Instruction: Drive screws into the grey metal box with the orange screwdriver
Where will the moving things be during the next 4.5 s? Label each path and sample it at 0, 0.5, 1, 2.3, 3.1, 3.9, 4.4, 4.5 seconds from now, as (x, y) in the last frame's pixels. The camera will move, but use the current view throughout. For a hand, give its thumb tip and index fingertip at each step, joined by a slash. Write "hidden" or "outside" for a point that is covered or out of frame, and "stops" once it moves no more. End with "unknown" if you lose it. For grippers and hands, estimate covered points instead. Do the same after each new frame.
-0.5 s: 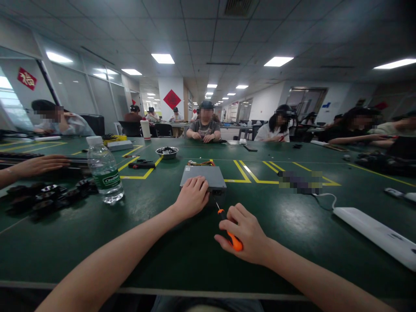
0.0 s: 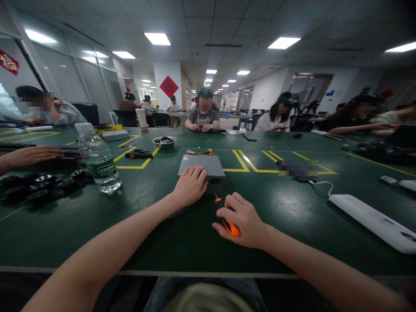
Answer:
orange and black screwdriver: (226, 217) (222, 220) (231, 218) (238, 211) (237, 209) (238, 201) (231, 203) (237, 213)
right hand: (216, 224)/(220, 218) (219, 225)/(215, 216) (225, 220)/(222, 213) (228, 220)/(228, 206) (231, 213)/(232, 212) (240, 212)/(235, 205) (232, 221)/(222, 208) (234, 219)/(229, 205)

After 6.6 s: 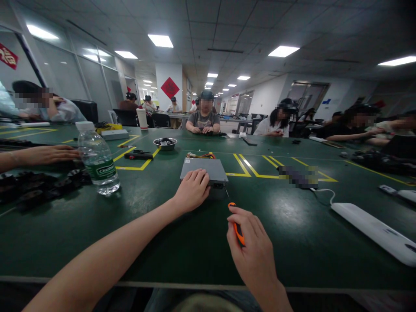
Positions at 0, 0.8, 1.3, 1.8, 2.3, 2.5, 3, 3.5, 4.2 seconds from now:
orange and black screwdriver: (236, 221) (238, 217) (249, 197) (238, 214) (230, 221) (222, 221) (222, 225) (219, 223) (228, 222)
right hand: (234, 224)/(229, 221) (233, 219)/(229, 215) (246, 197)/(246, 190) (236, 218)/(234, 211) (227, 225)/(224, 218) (219, 228)/(212, 219) (221, 231)/(213, 224) (219, 233)/(210, 224) (228, 223)/(225, 218)

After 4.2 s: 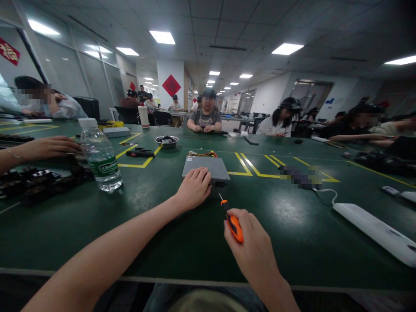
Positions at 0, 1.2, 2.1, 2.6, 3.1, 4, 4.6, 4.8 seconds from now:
orange and black screwdriver: (231, 219) (235, 215) (234, 217) (236, 219) (232, 217) (233, 215) (235, 212) (227, 203)
right hand: (231, 221)/(227, 215) (232, 215)/(233, 203) (230, 219)/(229, 214) (234, 220)/(232, 213) (231, 218)/(229, 213) (233, 217)/(230, 205) (235, 215)/(229, 204) (232, 217)/(225, 216)

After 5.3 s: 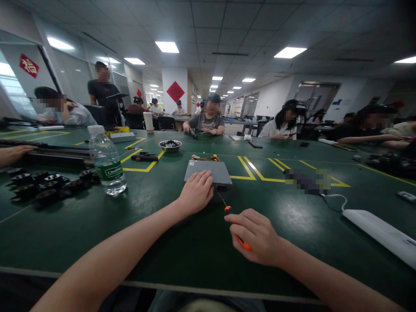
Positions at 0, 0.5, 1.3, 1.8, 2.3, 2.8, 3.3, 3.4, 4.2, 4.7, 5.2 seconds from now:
orange and black screwdriver: (235, 225) (234, 229) (235, 229) (237, 229) (253, 232) (253, 225) (251, 218) (248, 219) (250, 219) stops
right hand: (235, 232)/(232, 234) (233, 236)/(229, 231) (229, 236)/(230, 232) (231, 236)/(230, 231) (247, 232)/(245, 232) (244, 228)/(244, 219) (244, 224)/(246, 229) (243, 224)/(243, 230) (244, 222)/(243, 228) (245, 220)/(244, 225) (246, 219)/(244, 221)

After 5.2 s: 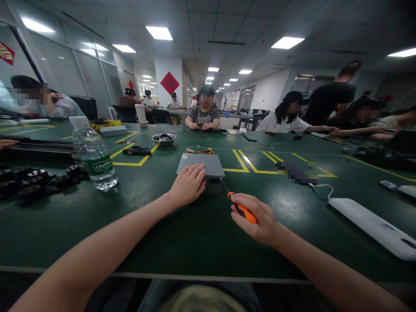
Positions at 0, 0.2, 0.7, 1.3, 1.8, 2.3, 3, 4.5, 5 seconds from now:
orange and black screwdriver: (240, 206) (240, 205) (238, 207) (234, 208) (235, 207) (236, 213) (225, 211) (224, 209) (226, 206)
right hand: (235, 209)/(232, 211) (234, 208)/(232, 214) (234, 212)/(229, 215) (233, 214)/(229, 216) (231, 214)/(228, 215) (232, 217)/(233, 223) (222, 216)/(218, 216) (218, 217)/(214, 217) (222, 216)/(220, 217)

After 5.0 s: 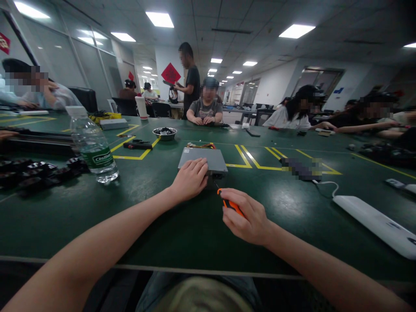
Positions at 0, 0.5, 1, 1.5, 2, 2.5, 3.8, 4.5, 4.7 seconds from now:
orange and black screwdriver: (229, 202) (229, 203) (226, 203) (223, 206) (222, 208) (222, 208) (241, 202) (242, 214) (241, 214)
right hand: (225, 212)/(223, 213) (223, 210)/(221, 211) (224, 213)/(220, 215) (223, 216)/(220, 218) (219, 219)/(217, 220) (221, 218)/(219, 220) (237, 211)/(238, 213) (234, 218)/(234, 214) (235, 217)/(235, 217)

